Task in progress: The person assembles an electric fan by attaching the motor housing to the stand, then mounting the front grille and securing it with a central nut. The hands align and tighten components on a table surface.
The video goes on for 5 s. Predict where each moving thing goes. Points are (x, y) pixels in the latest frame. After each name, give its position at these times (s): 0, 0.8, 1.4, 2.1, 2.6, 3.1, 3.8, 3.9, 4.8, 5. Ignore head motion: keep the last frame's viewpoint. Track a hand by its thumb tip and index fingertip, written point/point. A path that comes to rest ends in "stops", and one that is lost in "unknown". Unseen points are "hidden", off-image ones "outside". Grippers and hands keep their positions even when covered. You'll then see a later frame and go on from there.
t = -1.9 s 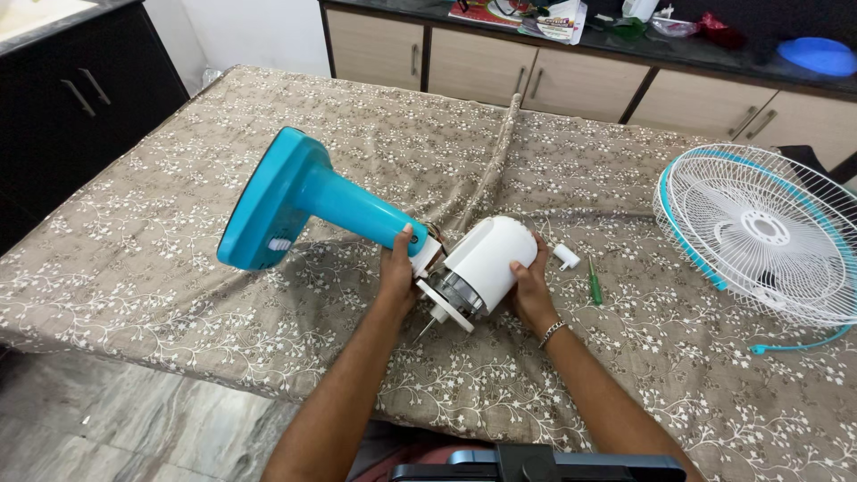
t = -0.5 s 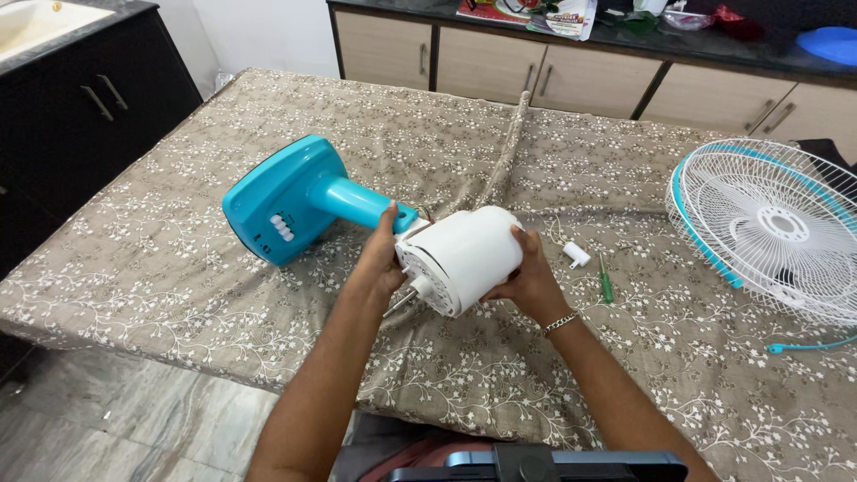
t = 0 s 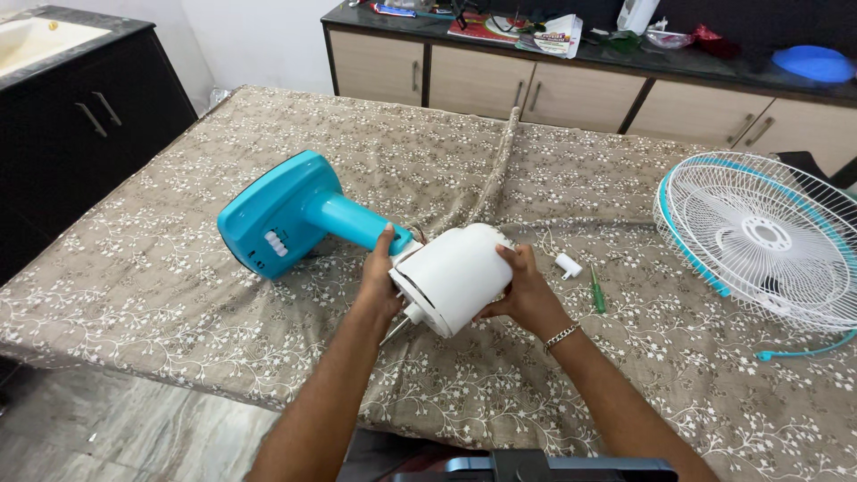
teal fan stand with base: (319, 214) (327, 211) (340, 211) (337, 209) (332, 205) (337, 204) (331, 211) stops
white motor housing: (455, 277) (468, 289) (469, 289) (469, 289) (483, 269) (473, 277) (469, 282) stops
left hand: (388, 225)/(410, 237) (410, 241)/(416, 243) (436, 280)/(398, 250) (429, 274)/(399, 252) (421, 273)/(402, 246) (428, 261)/(401, 238) (437, 274)/(411, 247) (437, 277)/(403, 248) (456, 307)/(411, 258) (458, 308)/(411, 258)
right hand: (477, 317)/(496, 245) (507, 271)/(509, 253) (499, 277)/(502, 249) (499, 269)/(503, 247) (518, 254)/(521, 234) (509, 255)/(512, 237) (508, 255)/(506, 238) (507, 258)/(502, 240) (487, 272)/(498, 248) (486, 273)/(498, 247)

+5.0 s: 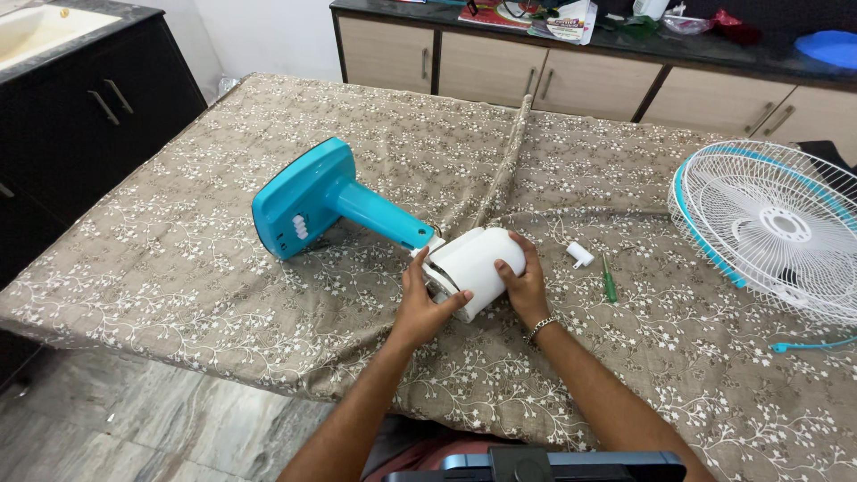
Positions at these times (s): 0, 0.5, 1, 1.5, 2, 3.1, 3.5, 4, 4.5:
teal fan stand with base: (340, 199) (341, 200) (343, 199) (348, 194) (346, 187) (351, 198) (333, 235) (339, 259) (334, 260)
white motor housing: (475, 269) (475, 271) (472, 273) (469, 274) (463, 264) (479, 259) (502, 256) (502, 261) (501, 263)
left hand: (469, 296)/(421, 246) (468, 300)/(424, 257) (433, 280)/(409, 250) (427, 264)/(424, 257) (419, 246)/(421, 242) (381, 198)/(393, 211) (379, 232)/(382, 234) (414, 281)/(391, 289) (476, 269)/(480, 215)
right hand: (496, 261)/(509, 235) (501, 261)/(514, 235) (506, 252)/(513, 227) (509, 291)/(503, 241) (487, 283)/(493, 245) (467, 281)/(501, 244) (505, 279)/(533, 230) (506, 287)/(530, 229) (520, 260)/(524, 226)

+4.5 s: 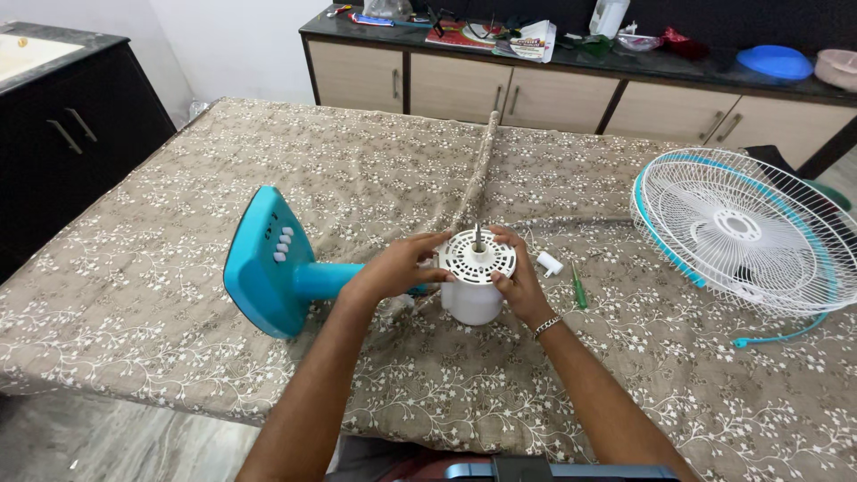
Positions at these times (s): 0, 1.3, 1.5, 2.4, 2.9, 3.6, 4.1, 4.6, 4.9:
teal fan stand with base: (309, 280) (309, 283) (310, 283) (298, 265) (305, 281) (309, 276) (303, 281) stops
white motor housing: (475, 276) (474, 278) (477, 278) (477, 245) (465, 255) (470, 250) (471, 257) stops
left hand: (451, 282)/(453, 230) (447, 313)/(430, 262) (426, 322)/(425, 261) (410, 284)/(409, 246) (396, 295)/(403, 262) (443, 279)/(436, 222) (448, 280)/(443, 222) (446, 291)/(451, 223) (457, 280)/(442, 221)
right hand: (493, 272)/(496, 239) (467, 314)/(517, 251) (465, 314)/(516, 252) (463, 278)/(511, 229) (487, 273)/(523, 215) (456, 290)/(499, 226) (456, 293)/(501, 233) (454, 297)/(501, 241) (457, 298)/(493, 247)

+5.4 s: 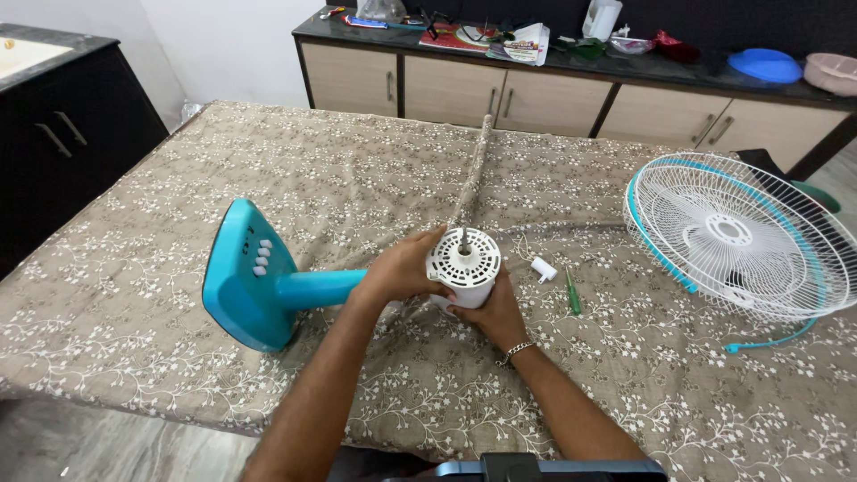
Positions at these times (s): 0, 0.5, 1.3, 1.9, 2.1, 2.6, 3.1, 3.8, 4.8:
white wire fan grille: (727, 230) (727, 230) (717, 234) (718, 220) (699, 191) (554, 155) (478, 159) (446, 261) (446, 258)
left hand: (450, 300)/(443, 221) (451, 301)/(447, 223) (447, 298)/(443, 224) (447, 299)/(442, 223) (447, 297)/(443, 222) (446, 297)/(439, 224) (447, 290)/(436, 226) (404, 284)/(400, 250) (362, 292)/(345, 274)
right hand: (449, 311)/(485, 254) (501, 277)/(501, 249) (675, 269)/(685, 268) (682, 256)/(691, 258) (661, 252)/(668, 254) (563, 230)/(569, 222) (580, 285)/(581, 279) (566, 360)/(561, 352) (459, 250)/(461, 219)

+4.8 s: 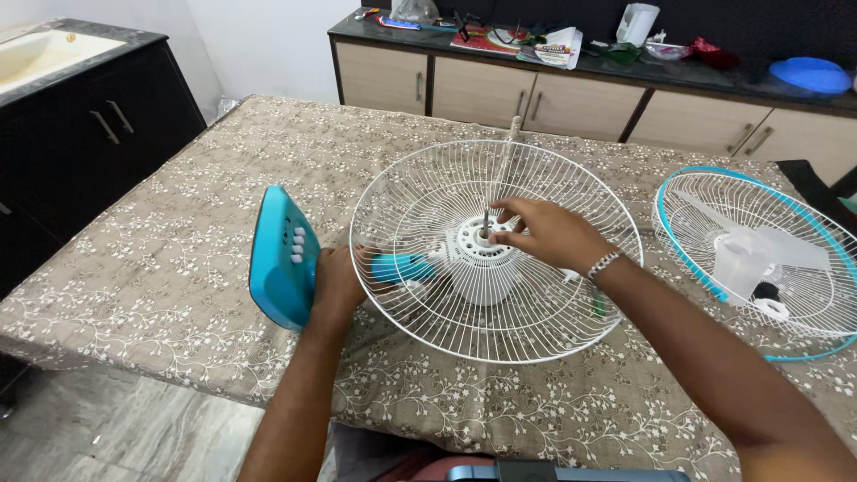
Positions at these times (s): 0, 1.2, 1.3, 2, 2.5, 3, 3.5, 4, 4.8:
teal fan stand with base: (311, 270) (316, 252) (317, 256) (321, 255) (319, 256) (315, 254) (314, 256) (322, 259) (330, 259)
white motor housing: (483, 262) (482, 255) (483, 258) (483, 259) (484, 262) (489, 258) (479, 240) (480, 253) (488, 252)
left hand: (391, 280)/(376, 262) (362, 221)/(372, 211) (364, 222)/(373, 211) (366, 230)/(365, 212) (366, 234)/(361, 190) (381, 218)/(365, 193) (366, 210)/(372, 199) (409, 222)/(415, 191) (496, 245)/(495, 236)
right hand: (491, 241)/(493, 212) (491, 249)/(494, 239) (491, 251)/(495, 239) (492, 251)/(489, 243) (494, 256)/(487, 250) (496, 249)/(495, 238) (490, 229)/(487, 221) (488, 245)/(488, 236) (585, 229)/(646, 199)

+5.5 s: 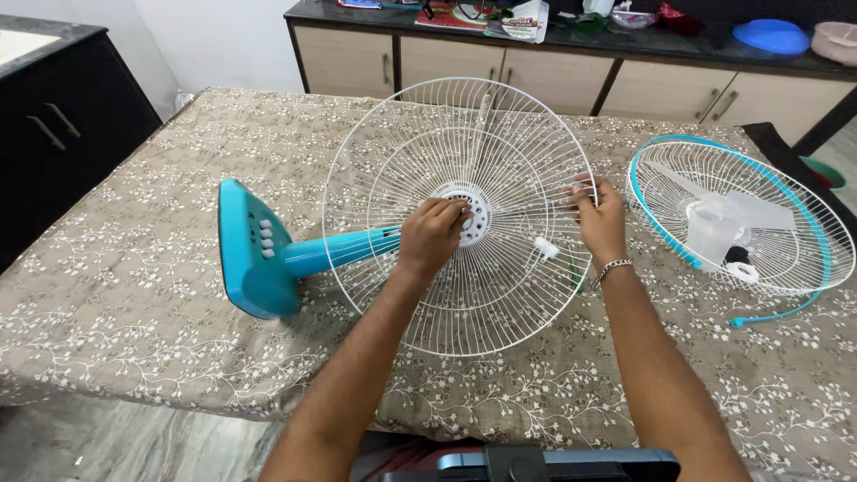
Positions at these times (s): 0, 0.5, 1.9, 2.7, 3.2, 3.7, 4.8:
white plastic ring nut: (741, 272) (741, 272) (747, 206) (448, 219) stops
left hand: (472, 214)/(466, 206) (471, 218)/(467, 211) (473, 222)/(469, 213) (462, 226)/(444, 184) (469, 241)/(461, 209) (468, 232)/(461, 194) (470, 239)/(458, 194)
right hand: (577, 187)/(575, 182) (668, 187)/(672, 196) (744, 195)/(757, 190) (472, 241)/(468, 222) (470, 224)/(472, 214) (464, 216)/(467, 205) (465, 214)/(468, 204)

